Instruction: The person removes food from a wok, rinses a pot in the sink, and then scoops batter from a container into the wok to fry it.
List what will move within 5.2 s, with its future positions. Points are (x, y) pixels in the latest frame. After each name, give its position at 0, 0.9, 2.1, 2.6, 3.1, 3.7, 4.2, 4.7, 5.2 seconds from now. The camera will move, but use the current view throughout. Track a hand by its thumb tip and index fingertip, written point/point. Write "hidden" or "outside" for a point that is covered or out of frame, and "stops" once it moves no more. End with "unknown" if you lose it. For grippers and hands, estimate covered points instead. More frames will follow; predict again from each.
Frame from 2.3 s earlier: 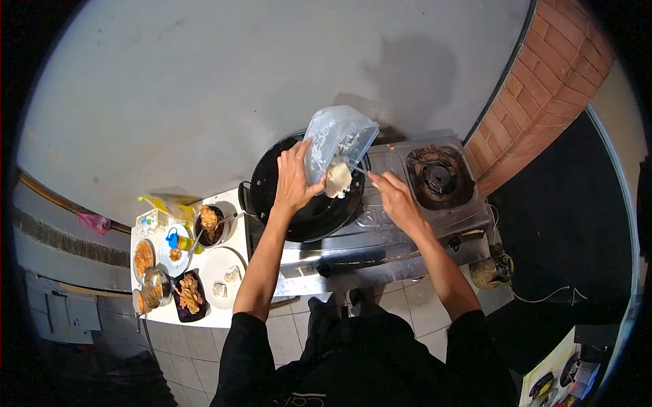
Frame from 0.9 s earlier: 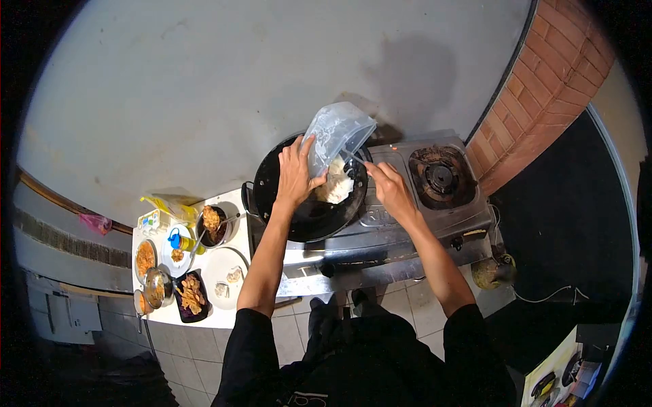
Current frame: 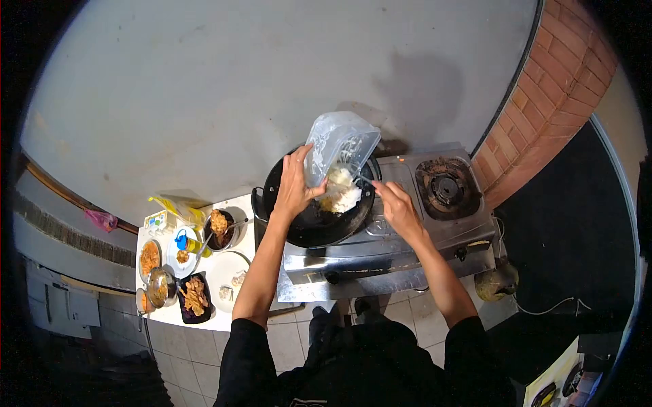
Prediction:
clear plastic batter container: (340, 146) (332, 156) (325, 146) (332, 149) (330, 148) (325, 150) (323, 151) (315, 149) (318, 152)
metal spoon: (358, 176) (354, 187) (353, 178) (359, 186) (355, 182) (354, 189) (352, 183) (340, 169) (339, 179)
left hand: (328, 182)/(310, 144) (320, 188)/(289, 144) (316, 183)/(288, 145) (323, 186)/(301, 146) (321, 185)/(299, 146) (315, 190)/(294, 150) (314, 192)/(290, 153) (317, 187)/(284, 152) (314, 191)/(283, 154)
right hand: (382, 194)/(376, 182) (381, 206)/(373, 193) (380, 199)/(373, 186) (387, 209)/(379, 195) (383, 207)/(374, 195) (377, 208)/(369, 197) (378, 202)/(370, 189) (362, 188)/(355, 174) (366, 204)/(356, 188)

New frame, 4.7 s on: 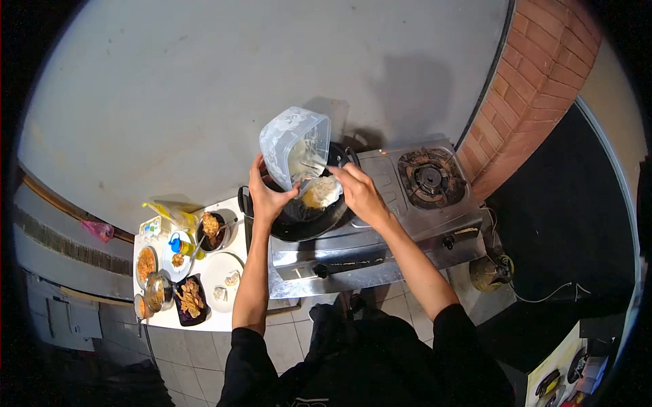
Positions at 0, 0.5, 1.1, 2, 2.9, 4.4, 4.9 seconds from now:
clear plastic batter container: (295, 149) (298, 151) (302, 153) (278, 153) (215, 260) (225, 316) (197, 321)
metal spoon: (319, 166) (318, 175) (318, 178) (331, 181) (243, 274) (228, 342) (211, 340)
left hand: (299, 185)/(266, 153) (296, 188)/(265, 155) (299, 192)/(271, 156) (285, 189)/(249, 162) (241, 288)/(215, 270) (231, 339)/(220, 321) (202, 342)/(195, 328)
right hand: (341, 183)/(333, 170) (346, 198)/(335, 183) (342, 196)/(333, 184) (362, 203)/(356, 191) (277, 282)/(270, 276) (248, 354)/(257, 352) (249, 288)/(252, 294)

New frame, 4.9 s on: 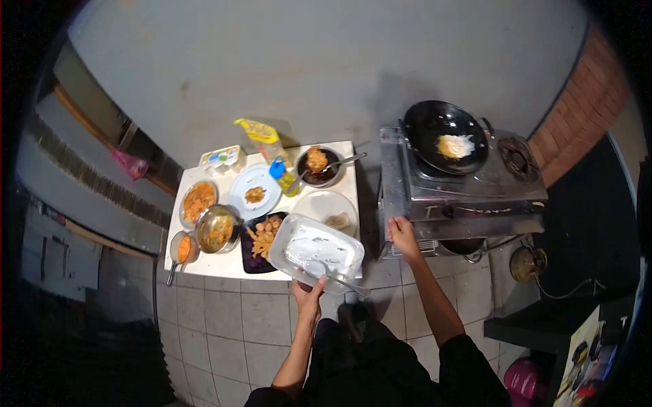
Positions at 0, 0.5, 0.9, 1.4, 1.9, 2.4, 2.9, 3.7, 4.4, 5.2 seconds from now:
clear plastic batter container: (317, 252) (271, 249) (260, 243) (266, 229) (270, 243) (261, 243) (248, 257) (217, 273) (317, 252) (344, 246)
metal spoon: (333, 278) (289, 270) (274, 263) (278, 247) (285, 256) (276, 257) (264, 271) (229, 290) (324, 276) (355, 271)
golden fried fritter: (317, 160) (317, 160) (317, 160) (317, 160) (315, 156) (312, 148) (232, 179) (263, 188) stops
left hand: (324, 279)/(304, 264) (279, 272)/(264, 262) (265, 264)/(252, 254) (269, 248)/(256, 241) (277, 259)/(263, 255) (268, 258)/(254, 256) (255, 273)/(241, 270) (218, 291)/(208, 285) (316, 275)/(304, 260) (345, 267)/(328, 258)
right hand: (389, 219)/(388, 226) (319, 212)/(317, 215) (325, 186)/(327, 188) (322, 166)/(330, 160) (309, 164)/(325, 155) (304, 153)/(317, 156) (225, 188)/(240, 177) (233, 195)/(234, 190) (340, 196)/(344, 195) (372, 219)/(373, 211)

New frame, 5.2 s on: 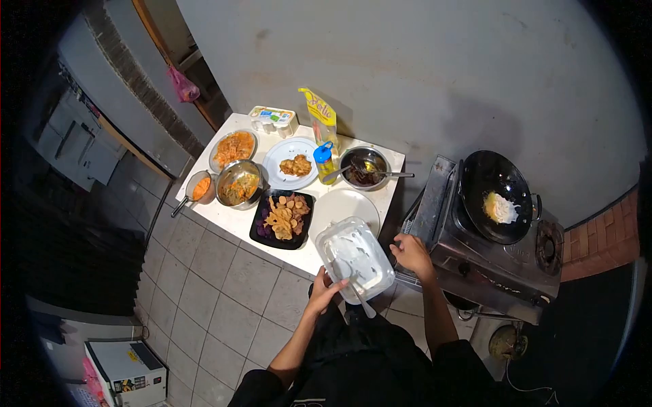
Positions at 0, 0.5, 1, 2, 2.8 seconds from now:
clear plastic batter container: (354, 259) (355, 255) (360, 255) (345, 248) (370, 233)
metal spoon: (354, 288) (356, 283) (360, 278) (345, 269) (365, 257)
left hand: (346, 281)/(334, 263) (348, 276)/(336, 260) (353, 275)/(343, 259) (340, 268)/(329, 253) (356, 251)/(350, 236)
right hand: (393, 247)/(397, 239) (391, 239)/(396, 242) (394, 205)/(398, 204) (388, 182)/(391, 179) (408, 261)/(403, 261)

